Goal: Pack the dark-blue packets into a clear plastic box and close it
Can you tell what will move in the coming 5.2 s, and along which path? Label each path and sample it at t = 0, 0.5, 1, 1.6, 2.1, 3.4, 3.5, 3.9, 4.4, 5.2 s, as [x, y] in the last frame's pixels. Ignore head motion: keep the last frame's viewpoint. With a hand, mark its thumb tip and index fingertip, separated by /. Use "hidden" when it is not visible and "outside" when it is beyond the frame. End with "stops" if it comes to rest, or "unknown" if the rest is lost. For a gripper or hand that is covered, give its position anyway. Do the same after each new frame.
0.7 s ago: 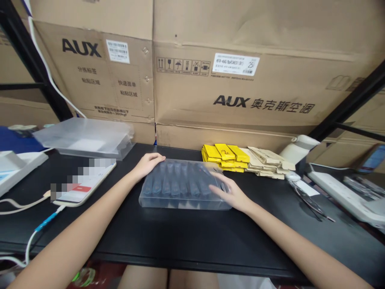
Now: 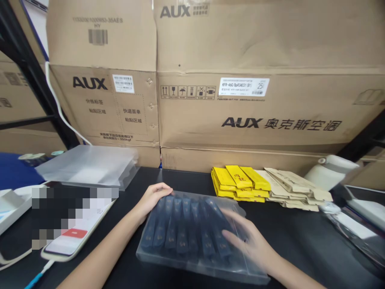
clear plastic box filled with dark-blue packets: [196, 233] [194, 231] [193, 233] [191, 241] [190, 243] [207, 215] [202, 212] [192, 208] [200, 216] [210, 207]
left hand: [173, 189]/[173, 194] [173, 189]/[171, 193] [174, 191]/[171, 194] [171, 192]/[171, 194] [172, 193]/[171, 195] [167, 184]/[166, 196] [160, 181]/[168, 190] [158, 174]/[175, 177] [189, 168]/[197, 160] [207, 158]/[211, 161]
right hand: [223, 232]/[216, 210] [221, 229]/[215, 205] [213, 231]/[206, 207] [216, 253]/[223, 245] outside/[215, 241] [227, 183]/[221, 169] [218, 177]/[211, 160] [221, 191]/[211, 181] [240, 176]/[244, 164] [236, 182]/[234, 163]

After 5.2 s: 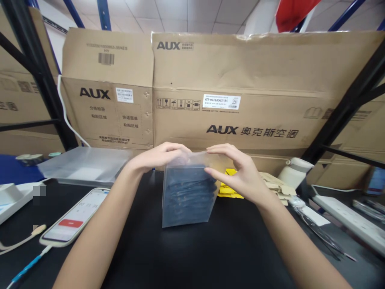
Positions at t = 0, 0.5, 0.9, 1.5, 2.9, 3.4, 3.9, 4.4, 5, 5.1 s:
clear plastic box filled with dark-blue packets: [189, 189] [191, 197] [185, 196] [183, 192] [199, 200] [198, 201] [200, 205] [199, 208] [202, 210] [201, 211]
left hand: [188, 153]/[193, 157] [190, 177]/[200, 163] [175, 167]/[179, 164] [181, 151]/[178, 161] [197, 168]/[191, 164] [200, 167]/[203, 164] [192, 174]/[209, 169] [195, 183]/[213, 184] [210, 215]/[212, 194] [211, 215]/[208, 193]
right hand: [208, 170]/[206, 156] [211, 184]/[213, 174] [211, 196]/[212, 195] [217, 204]/[219, 205] [226, 180]/[221, 175] [215, 174]/[203, 172] [205, 183]/[206, 180] [216, 191]/[209, 188] [221, 194]/[233, 204] [222, 194]/[232, 204]

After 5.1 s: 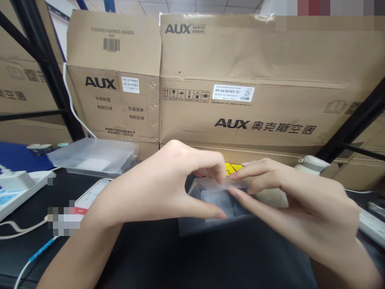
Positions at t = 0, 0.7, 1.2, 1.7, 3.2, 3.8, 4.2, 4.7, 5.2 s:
clear plastic box filled with dark-blue packets: [215, 206] [212, 203] [214, 207] [216, 209] [220, 206] [219, 206] [219, 205] [225, 199] [203, 194]
left hand: [228, 212]/[223, 189] [217, 188]/[215, 181] [219, 184]/[221, 184] [216, 180]/[224, 184] [216, 177]/[223, 184] [219, 183]/[219, 184] [223, 184]/[219, 181] [217, 189]/[213, 180] [212, 199]/[209, 176]
right hand: [237, 190]/[249, 201] [232, 194]/[236, 190] [233, 190]/[229, 182] [231, 188]/[224, 192] [237, 187]/[229, 189] [240, 189]/[227, 188] [240, 188]/[224, 189] [266, 148]/[261, 156] [240, 171]/[235, 150]

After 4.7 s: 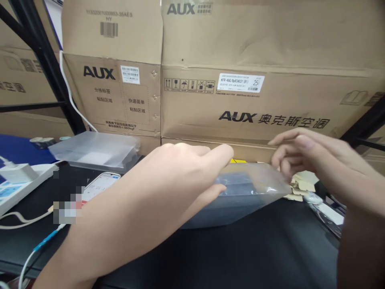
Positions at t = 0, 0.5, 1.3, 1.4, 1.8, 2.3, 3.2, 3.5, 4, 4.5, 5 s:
clear plastic box filled with dark-blue packets: [232, 196] [207, 190] [205, 189] [205, 188] [204, 187] [206, 188] [207, 189] [207, 189] [207, 189] [206, 189] [209, 192]
left hand: [223, 184]/[219, 174] [218, 195]/[213, 170] [220, 210]/[234, 171] [220, 208]/[233, 173] [217, 206]/[232, 171] [213, 206]/[233, 174] [205, 196]/[232, 171] [207, 199]/[233, 172] [206, 196]/[232, 165] [206, 199]/[234, 169] [202, 202]/[237, 175]
right hand: [279, 140]/[271, 150] [248, 166]/[243, 143] [238, 174]/[230, 151] [239, 178]/[233, 153] [238, 183]/[237, 159] [237, 180]/[237, 159] [236, 179]/[242, 183] [240, 177]/[239, 180] [242, 180]/[239, 182] [241, 184]/[242, 172] [241, 192]/[233, 169]

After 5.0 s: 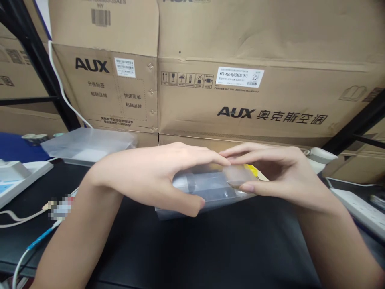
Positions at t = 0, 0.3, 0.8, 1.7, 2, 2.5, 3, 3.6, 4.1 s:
clear plastic box filled with dark-blue packets: [206, 189] [207, 188] [212, 191] [217, 191] [221, 205] [225, 206] [227, 209] [227, 207] [224, 205]
left hand: [198, 199]/[235, 171] [200, 200]/[238, 169] [198, 208]/[242, 175] [212, 192]/[215, 174] [223, 189]/[216, 178] [211, 200]/[217, 189] [205, 203]/[218, 198] [197, 199]/[217, 183] [195, 197]/[215, 191]
right hand: [239, 188]/[231, 165] [240, 192]/[234, 169] [245, 198]/[235, 176] [247, 195]/[229, 166] [260, 191]/[239, 172] [275, 200]/[253, 184] [276, 213]/[265, 201] [286, 202]/[264, 183] [282, 203]/[266, 194]

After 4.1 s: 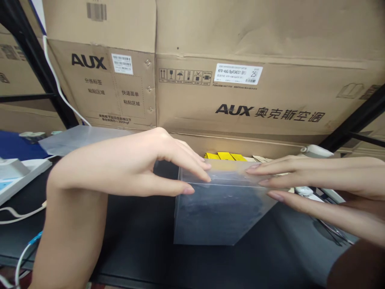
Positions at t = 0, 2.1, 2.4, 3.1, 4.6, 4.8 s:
clear plastic box filled with dark-blue packets: [219, 201] [146, 143] [163, 136] [176, 138] stops
empty clear plastic box with white label: [81, 137] [81, 137] [81, 137] [81, 137] [138, 160] [147, 184]
left hand: [191, 192]/[210, 186] [185, 133]/[186, 124] [182, 130]/[179, 110] [167, 145]/[166, 128] [168, 180]/[181, 183] [198, 213]/[207, 221]
right hand: [274, 198]/[259, 190] [168, 168]/[178, 148] [176, 152]/[185, 136] [191, 174]/[195, 153] [201, 170]/[187, 178] [203, 170]/[192, 178]

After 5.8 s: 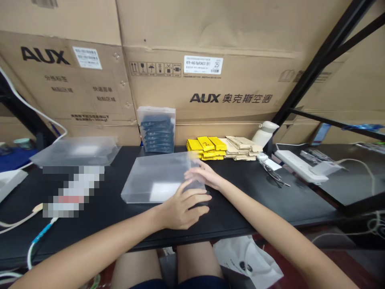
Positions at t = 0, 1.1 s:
empty clear plastic box with white label: [162, 178] [180, 171]
left hand: [197, 211]/[207, 211] [159, 152]/[153, 151]
right hand: [190, 170]/[190, 161] [208, 164]/[199, 162]

